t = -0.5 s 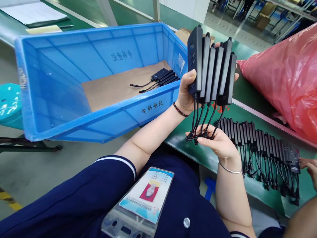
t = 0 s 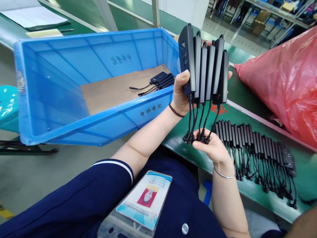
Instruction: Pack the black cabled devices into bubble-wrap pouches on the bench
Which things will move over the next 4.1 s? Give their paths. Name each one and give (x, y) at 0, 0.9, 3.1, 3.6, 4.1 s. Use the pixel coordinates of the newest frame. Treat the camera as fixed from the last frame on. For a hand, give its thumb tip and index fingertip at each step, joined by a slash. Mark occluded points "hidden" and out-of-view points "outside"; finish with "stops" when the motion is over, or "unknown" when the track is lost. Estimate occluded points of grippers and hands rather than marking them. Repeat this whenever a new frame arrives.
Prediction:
bunch of black cabled devices: (204, 68) (206, 123) (233, 134) stops
bunch of black cabled devices: (163, 79) (163, 79) (163, 79) (169, 87) (172, 91)
right hand: (193, 146)/(192, 136) (198, 134)/(212, 119) (227, 140)/(242, 131) unknown

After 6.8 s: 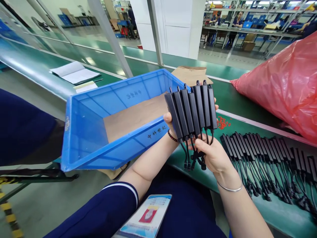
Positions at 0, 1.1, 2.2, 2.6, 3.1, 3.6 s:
bunch of black cabled devices: (192, 110) (185, 104) (183, 96) (179, 97) (185, 111) (207, 142)
left hand: (184, 98)/(204, 89) (153, 101)/(195, 91) (154, 101)/(193, 80) (155, 97)/(192, 81) (181, 119)/(200, 98) (207, 141)/(214, 141)
right hand: (191, 141)/(189, 142) (189, 147)/(179, 154) (193, 168)/(189, 151) (197, 158)/(196, 154) (198, 161)/(202, 142) (201, 149)/(214, 134)

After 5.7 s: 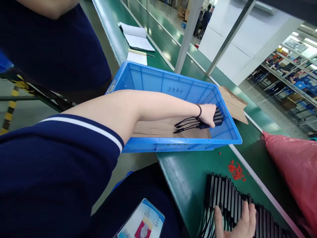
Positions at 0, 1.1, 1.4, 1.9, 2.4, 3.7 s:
bunch of black cabled devices: (213, 118) (311, 214) (285, 208) (258, 158) (249, 149) (193, 173)
left hand: (214, 128)/(215, 115) outside (291, 198)/(295, 190) (266, 146)/(275, 148) (233, 137)/(277, 138) (181, 175)/(189, 163)
right hand: (215, 205)/(249, 201) outside outside/(235, 233) (226, 230)/(216, 207) (209, 233)/(208, 192) (184, 180)/(195, 169)

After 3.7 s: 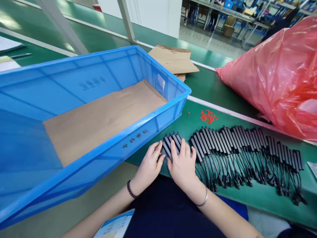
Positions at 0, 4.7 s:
bunch of black cabled devices: (173, 145) (188, 138)
right hand: (169, 156)/(172, 141) (218, 180)/(223, 174)

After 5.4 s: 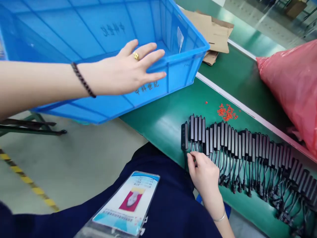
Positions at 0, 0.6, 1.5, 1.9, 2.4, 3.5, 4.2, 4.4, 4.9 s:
single black cabled device: (184, 136) (180, 135) (183, 133) (181, 133) (181, 134) (177, 140) (180, 143) stops
left hand: (146, 74)/(166, 74) (174, 137)/(181, 133) (175, 130)/(183, 124) (173, 131)/(175, 126) (174, 134)/(173, 130) (177, 141)/(182, 126) (174, 155)/(182, 134) stops
right hand: (191, 156)/(192, 155) (180, 157)/(180, 161) (176, 151)/(176, 152) (185, 149)/(185, 147) (190, 148)/(190, 146) (185, 150)/(183, 146) (181, 145)/(180, 146) stops

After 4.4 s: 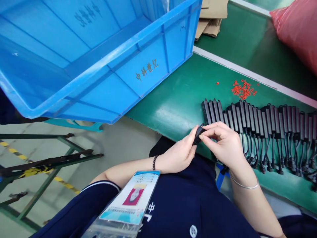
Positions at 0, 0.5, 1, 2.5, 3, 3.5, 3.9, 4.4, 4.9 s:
single black cabled device: (198, 134) (199, 135) (196, 131) hidden hidden (203, 114) (206, 130) (178, 104) (206, 103)
bubble-wrap pouches: hidden hidden hidden hidden outside outside (230, 120) (193, 89) (166, 98)
right hand: (202, 135)/(201, 137) (203, 135)/(203, 138) (201, 133)/(201, 134) outside outside outside (229, 129)/(232, 123) (189, 132)/(188, 131) (206, 125)/(203, 127)

